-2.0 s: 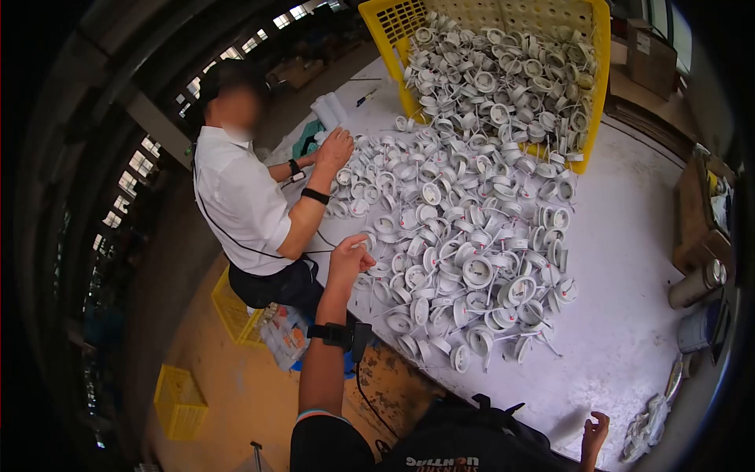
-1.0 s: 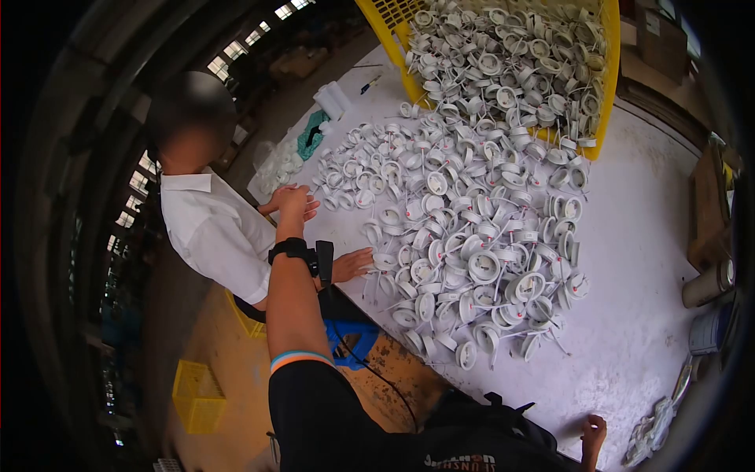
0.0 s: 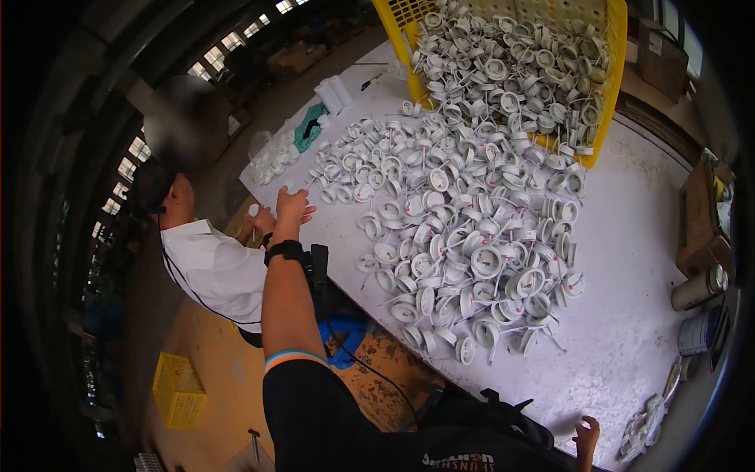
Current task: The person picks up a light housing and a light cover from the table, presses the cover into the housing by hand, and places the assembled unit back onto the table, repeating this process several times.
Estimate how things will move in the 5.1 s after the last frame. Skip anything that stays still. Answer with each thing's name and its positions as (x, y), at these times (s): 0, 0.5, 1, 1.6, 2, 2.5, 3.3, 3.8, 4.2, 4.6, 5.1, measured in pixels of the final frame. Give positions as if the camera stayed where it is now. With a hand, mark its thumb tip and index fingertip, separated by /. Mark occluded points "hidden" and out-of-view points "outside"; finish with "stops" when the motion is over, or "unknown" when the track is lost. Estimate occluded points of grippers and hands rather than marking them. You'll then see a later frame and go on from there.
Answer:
stack of white light covers: hidden hidden hidden hidden hidden hidden hidden (298, 164) (298, 164) (379, 249) (407, 299)
left hand: (305, 192)/(284, 188) (311, 200)/(305, 197) (311, 201)/(308, 199) (301, 205)/(303, 205) (317, 208)/(319, 204) (326, 224)/(331, 220) (347, 296)/(350, 282) (334, 254)/(336, 243) (319, 244)/(319, 235) (329, 261)/(331, 252) (354, 280)/(357, 270)
right hand: (577, 427)/(584, 418) (576, 428)/(583, 419) (574, 424)/(581, 417) (570, 412)/(577, 407) (588, 370)/(593, 359) (543, 308)/(544, 295) (554, 243)/(548, 230) (442, 248)/(436, 239) (394, 256)/(397, 244) (383, 287)/(389, 233) (414, 317)/(414, 284)

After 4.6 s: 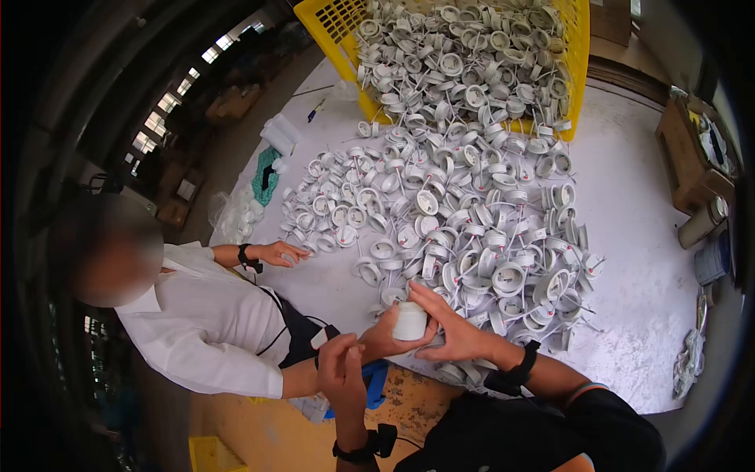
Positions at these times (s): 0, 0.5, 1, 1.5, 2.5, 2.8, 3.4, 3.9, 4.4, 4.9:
stack of white light covers: (409, 321) (454, 361) (600, 353) (677, 343) (684, 336) (684, 334) (684, 333) (679, 335) stops
round white light housing with wire: hidden hidden hidden (567, 338) (567, 338) (567, 338) (568, 343) (596, 365) (622, 370) (642, 372)
white conical light cover: hidden hidden hidden hidden hidden hidden hidden hidden (674, 335) (693, 346)
left hand: (353, 349)/(351, 337) (389, 359)/(388, 347) (491, 369)/(493, 357) (605, 383)/(607, 377) (557, 360)/(551, 344) (557, 357)/(548, 341) (565, 345)/(559, 340) (591, 357)/(588, 354) (626, 364)/(625, 354) (644, 359)/(641, 359)
right hand: (420, 353)/(410, 296) (458, 366)/(446, 332) (594, 342)/(589, 324) (662, 343)/(666, 331) (668, 343)/(681, 323) (671, 340)/(682, 323) (672, 343)/(685, 323) (671, 343)/(682, 325) (675, 337)/(680, 327) (697, 339)/(695, 340)

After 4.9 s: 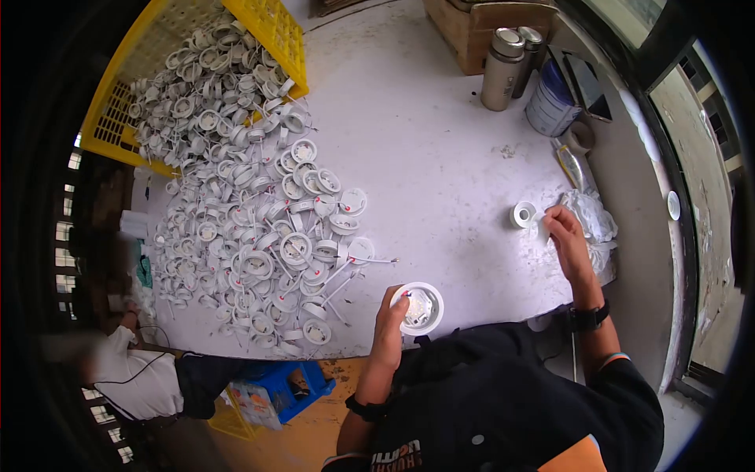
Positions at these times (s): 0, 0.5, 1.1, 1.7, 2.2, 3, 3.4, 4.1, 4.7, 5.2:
round white light housing with wire: (416, 308) (443, 297) (452, 308) (442, 306) (440, 291) (453, 297) (459, 281) (399, 141) (395, 111) (395, 111)
white conical light cover: (544, 229) (462, 322) (471, 331) (459, 328) (472, 281) (453, 295) (460, 280) (399, 139) (395, 109) (395, 109)
left hand: (400, 296)/(414, 289) (407, 297)/(415, 280) (436, 319)/(439, 307) (442, 306)/(451, 298) (424, 294)/(435, 289) (443, 304)/(440, 290) (443, 292)/(442, 283) (394, 147)/(390, 155) (366, 121)/(368, 123) (359, 263)/(359, 257)
right hand: (546, 218)/(544, 221) (461, 304)/(460, 301) (468, 315)/(466, 309) (458, 312)/(458, 305) (484, 267)/(485, 263) (458, 289)/(454, 266) (468, 274)/(461, 254) (466, 210)/(466, 197) (461, 234)/(459, 226) (394, 272)/(388, 262)

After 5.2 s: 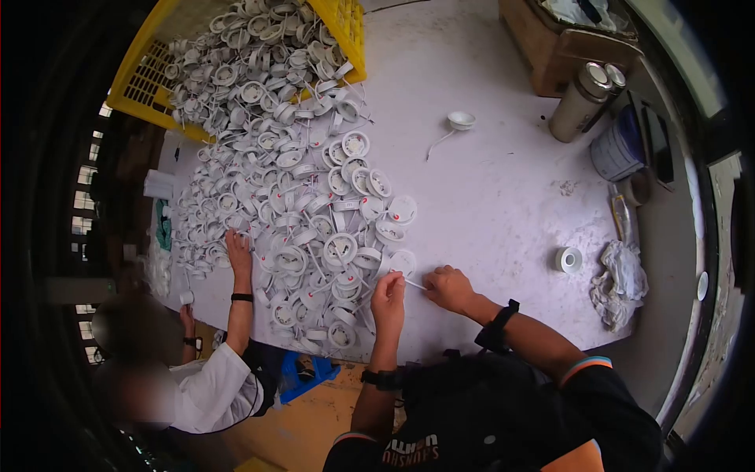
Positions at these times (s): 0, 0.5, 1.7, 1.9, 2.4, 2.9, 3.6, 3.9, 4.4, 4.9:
round white light housing with wire: (402, 262) (400, 275) (477, 342) (487, 343) (468, 334) (478, 330) (498, 328) (503, 336) (503, 339) (503, 329)
white conical light cover: hidden hidden hidden hidden hidden (572, 261) (517, 329) (504, 331) (503, 337) (503, 328)
left hand: (399, 278)/(399, 272) (408, 302)/(415, 298) (463, 357)/(464, 340) (472, 361)/(471, 349) (459, 338)/(466, 332) (470, 334)/(473, 330) (485, 337)/(487, 320) (482, 342)/(488, 328) (487, 342)/(489, 332) (486, 331)/(486, 325)
right hand: (431, 290)/(427, 279) (422, 302)/(423, 299) (488, 345)/(481, 323) (475, 353)/(472, 329) (569, 284)/(575, 270) (564, 276)/(581, 249) (511, 351)/(526, 306) (511, 351)/(523, 304) (514, 335)/(514, 308) (510, 326)/(503, 302)

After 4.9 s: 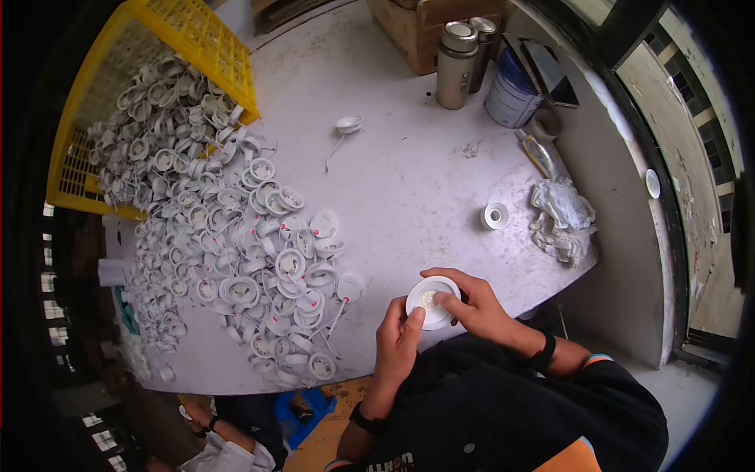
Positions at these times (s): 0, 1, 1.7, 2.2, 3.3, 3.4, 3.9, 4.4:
round white light housing with wire: (433, 302) (434, 256) (428, 257) (438, 247) (369, 137) stops
white conical light cover: (433, 301) (434, 255) (428, 255) (438, 246) (369, 136) stops
round white light housing with wire: (350, 287) (350, 287) (350, 287) (350, 287) (350, 287) (350, 287) (354, 290) (428, 323)
left hand: (419, 310)/(420, 305) (424, 267)/(425, 258) (418, 254)/(415, 252) (426, 251)/(423, 244) (396, 303)/(392, 295) (367, 310)/(353, 297) (362, 306)/(342, 281) (402, 333)/(420, 324)
right hand: (440, 297)/(426, 277) (442, 253)/(432, 231) (438, 252)/(429, 230) (438, 245)/(434, 226) (430, 271)/(423, 262) (429, 285)/(422, 274) (428, 317)/(419, 305) (419, 323)/(420, 313)

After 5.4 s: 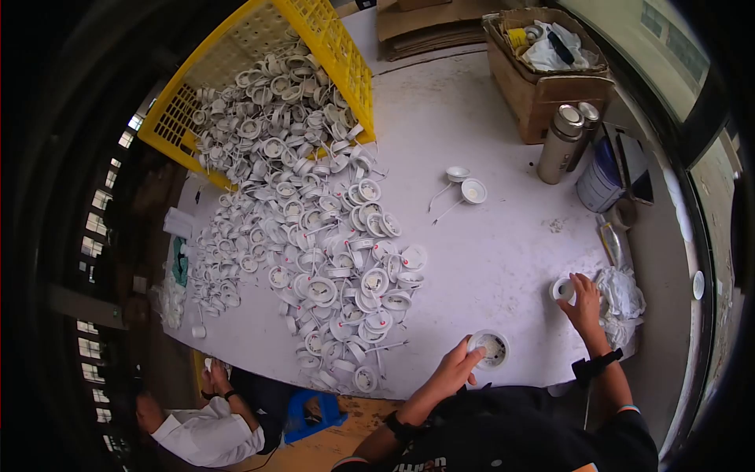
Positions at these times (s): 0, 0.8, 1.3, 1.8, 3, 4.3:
round white light housing with wire: (487, 349) (478, 351) (490, 347) (495, 351) (497, 348) (498, 323)
white conical light cover: (564, 289) (565, 288) (524, 335) (497, 348) (498, 347) (499, 322)
left hand: (481, 347)/(484, 343) (477, 360)/(486, 359) (481, 354)/(487, 352) (485, 362)/(485, 348) (490, 344)/(488, 337) (491, 329)/(486, 319)
right hand: (562, 304)/(573, 274) (560, 302)/(572, 277) (518, 361)/(529, 316) (496, 371)/(503, 326) (506, 346)/(497, 326) (509, 317)/(503, 298)

